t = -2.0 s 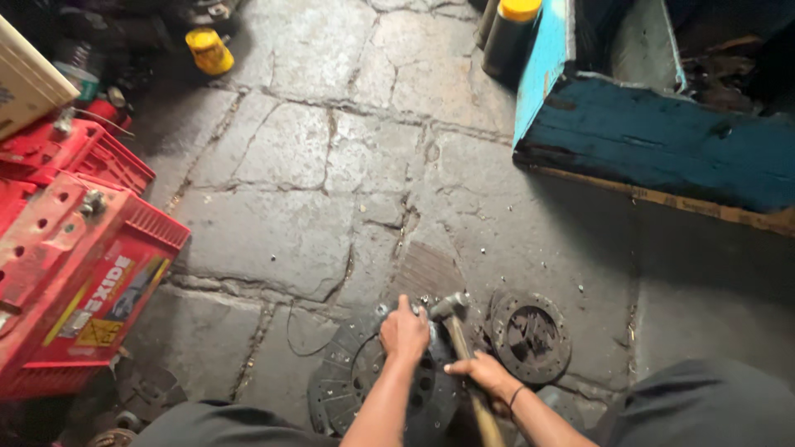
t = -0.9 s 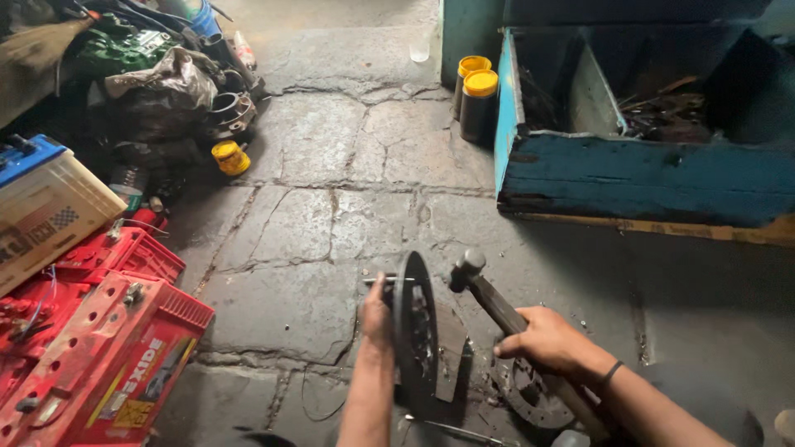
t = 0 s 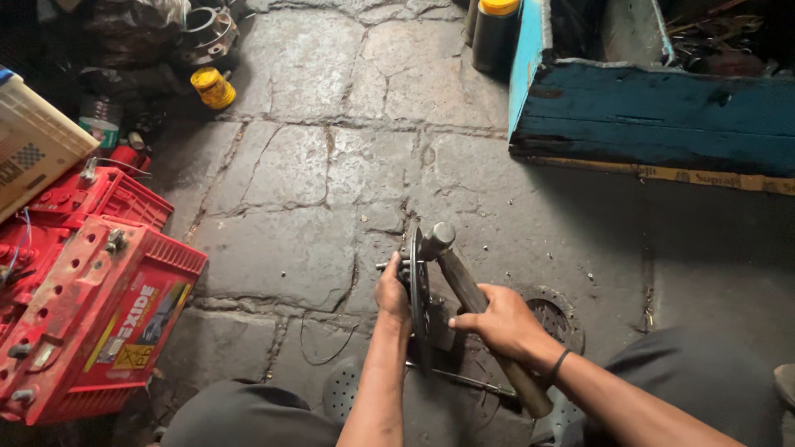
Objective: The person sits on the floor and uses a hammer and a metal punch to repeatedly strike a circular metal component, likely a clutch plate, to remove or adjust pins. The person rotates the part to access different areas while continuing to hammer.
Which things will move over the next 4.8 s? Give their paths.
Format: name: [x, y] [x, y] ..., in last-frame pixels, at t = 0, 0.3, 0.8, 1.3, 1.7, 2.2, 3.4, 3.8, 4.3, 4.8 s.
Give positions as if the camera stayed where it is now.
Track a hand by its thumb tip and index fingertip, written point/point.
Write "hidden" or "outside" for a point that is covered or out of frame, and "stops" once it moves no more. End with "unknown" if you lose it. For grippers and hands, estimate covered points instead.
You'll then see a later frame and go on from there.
wooden-handled hammer: [478, 310] [480, 313] [481, 319] [478, 323] [492, 323] [558, 329] [454, 340] [457, 340] [464, 346] [461, 350]
dark clutch plate with hub and holes: [419, 304] [418, 306] [417, 303] [431, 302] [449, 313] [474, 343] [388, 355] [387, 354] [386, 359] [381, 360]
metal punch: [390, 266] [385, 269] [383, 269] [400, 265] [422, 274] [360, 290] [311, 327] [317, 313] [385, 300] [383, 307]
left hand: [395, 253]/[411, 263] [390, 255]/[409, 265] [390, 254]/[410, 265] [409, 251]/[422, 269] [430, 262]/[448, 272] [373, 285]/[377, 299] [321, 321]/[317, 336] [321, 303]/[322, 319] [399, 300]/[395, 300] [397, 307]/[394, 305]
right hand: [455, 324]/[468, 313] [456, 319]/[466, 311] [458, 303]/[459, 315] [459, 302]/[462, 312] [466, 318]/[469, 312] [530, 326]/[533, 318] [434, 340]/[441, 343] [436, 341]/[444, 343] [449, 346]/[454, 348] [445, 349]/[453, 351]

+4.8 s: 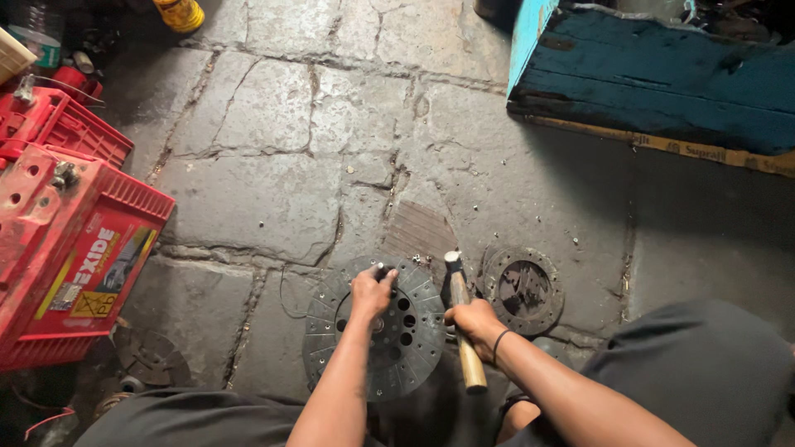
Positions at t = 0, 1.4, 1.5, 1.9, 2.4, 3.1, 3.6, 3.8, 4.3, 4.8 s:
wooden-handled hammer: [462, 318] [434, 258] [452, 266] [440, 305] [432, 300] [436, 281] [430, 241] [476, 279] [436, 200] [438, 263]
metal punch: [379, 272] [403, 277] [403, 278] [401, 274] [400, 277] [403, 278] [404, 278] [403, 276] [404, 273] [400, 267]
left hand: [395, 272]/[390, 270] [403, 285]/[402, 270] [404, 284]/[403, 270] [398, 282]/[400, 272] [400, 284]/[400, 272] [405, 287]/[403, 268] [403, 286]/[402, 273] [403, 284]/[402, 269] [402, 280]/[404, 271] [400, 278]/[401, 265]
right hand: [445, 317]/[453, 319] [428, 291]/[433, 266] [427, 290]/[432, 269] [433, 319]/[446, 310] [424, 308]/[437, 289] [416, 298]/[425, 287] [408, 281]/[413, 261] [405, 281]/[421, 279] [416, 250]/[424, 241] [444, 292]/[451, 267]

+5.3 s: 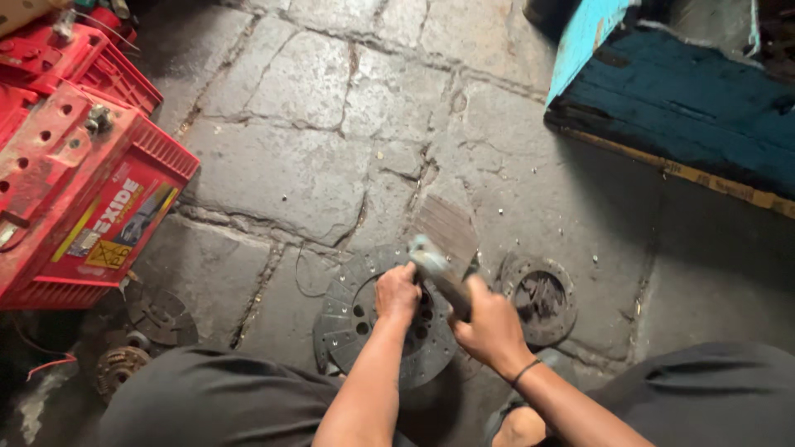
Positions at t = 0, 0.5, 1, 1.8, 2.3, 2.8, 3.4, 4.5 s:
wooden-handled hammer: [456, 292] [572, 188] [484, 242] [534, 175] [468, 287] [464, 289] [513, 293] [467, 301]
right hand: [448, 302]/[465, 286] [474, 247]/[494, 241] [473, 265]/[480, 249] [479, 224]/[495, 215] [466, 313]/[476, 292] [455, 306]/[463, 291] [459, 281]/[473, 284] [465, 320]/[471, 295]

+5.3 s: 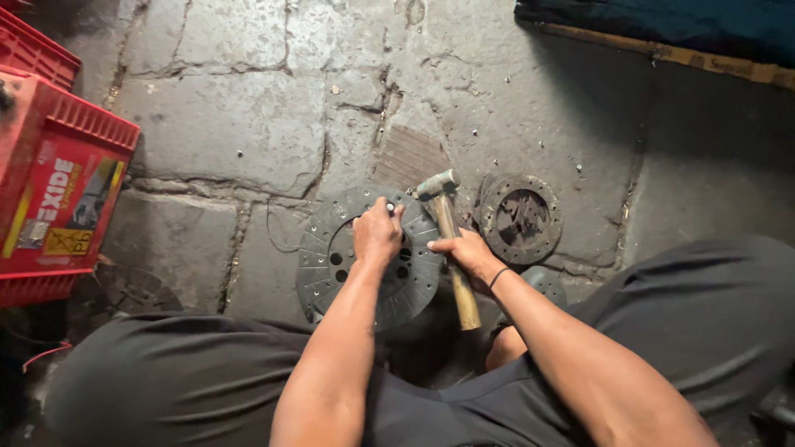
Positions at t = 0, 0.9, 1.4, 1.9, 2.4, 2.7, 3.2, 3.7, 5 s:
wooden-handled hammer: [452, 248] [503, 174] [476, 169] [508, 138] [631, 161] [692, 189] [554, 220] [438, 260] [427, 280]
dark clutch plate with hub and holes: [369, 258] [391, 149] [394, 149] [451, 131] [524, 161] [497, 169] [431, 196] [357, 240] [325, 245]
metal punch: [390, 210] [352, 120] [367, 115] [424, 92] [363, 93] [355, 158] [302, 144] [272, 187] hidden
left hand: [400, 207]/[386, 211] [337, 104]/[363, 113] [349, 102]/[371, 112] [408, 70]/[434, 79] [345, 46]/[365, 81] [350, 126]/[361, 134] [318, 139]/[312, 154] [283, 182]/[270, 190] [243, 193]/[250, 224]
right hand: [430, 243]/[436, 240] [476, 190]/[486, 173] [446, 173]/[456, 167] [468, 132]/[471, 128] [604, 133]/[594, 140] [675, 188]/[633, 168] [532, 207]/[540, 207] [421, 246]/[424, 251] [439, 304]/[444, 289]

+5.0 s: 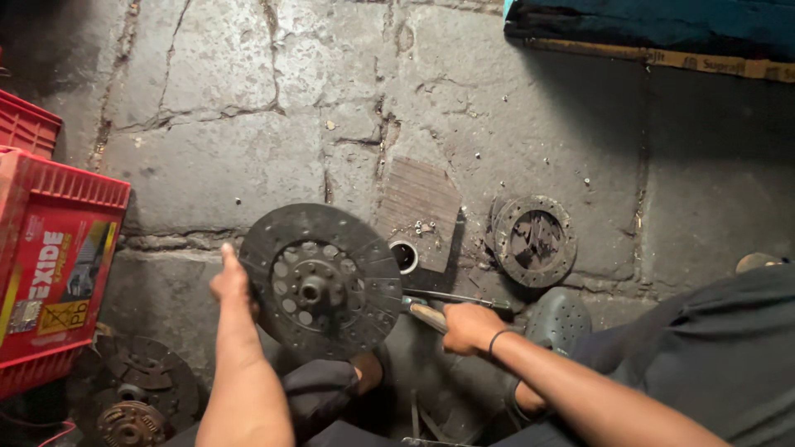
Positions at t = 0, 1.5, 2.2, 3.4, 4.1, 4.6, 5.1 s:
wooden-handled hammer: [432, 318] [464, 299] [469, 300] [467, 285] [452, 248] [449, 247] [448, 234]
dark clutch plate with hub and holes: [319, 283] [356, 264] [377, 274] stops
left hand: [226, 242]/[237, 272] [277, 208]/[271, 244] [327, 234]/[304, 253] [413, 203]/[408, 195] [408, 219]/[410, 203] [408, 219]/[410, 209] [407, 217]/[404, 215]
right hand: [448, 343]/[450, 325] [467, 327]/[476, 308] [454, 285]/[452, 294] [448, 274]/[453, 272] [438, 249]/[460, 253] [440, 241]/[464, 240] [442, 232]/[462, 241]

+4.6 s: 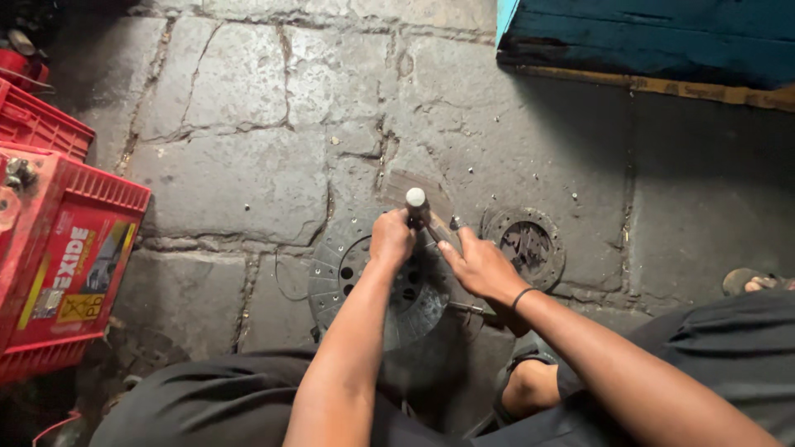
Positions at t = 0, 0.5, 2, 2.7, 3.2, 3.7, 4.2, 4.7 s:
wooden-handled hammer: [450, 251] [449, 238] [450, 232] [459, 212] [461, 253] [460, 219] [482, 157] [450, 221]
metal punch: [409, 221] [413, 224] [416, 220] [420, 220] [423, 221] [426, 221] [425, 223] [419, 221]
right hand: [442, 245]/[464, 245] [444, 235]/[462, 246] [446, 223]/[458, 240] [442, 212]/[452, 222] [438, 247]/[462, 258] [442, 231]/[463, 225] [466, 207]/[469, 191] [438, 227]/[460, 240]

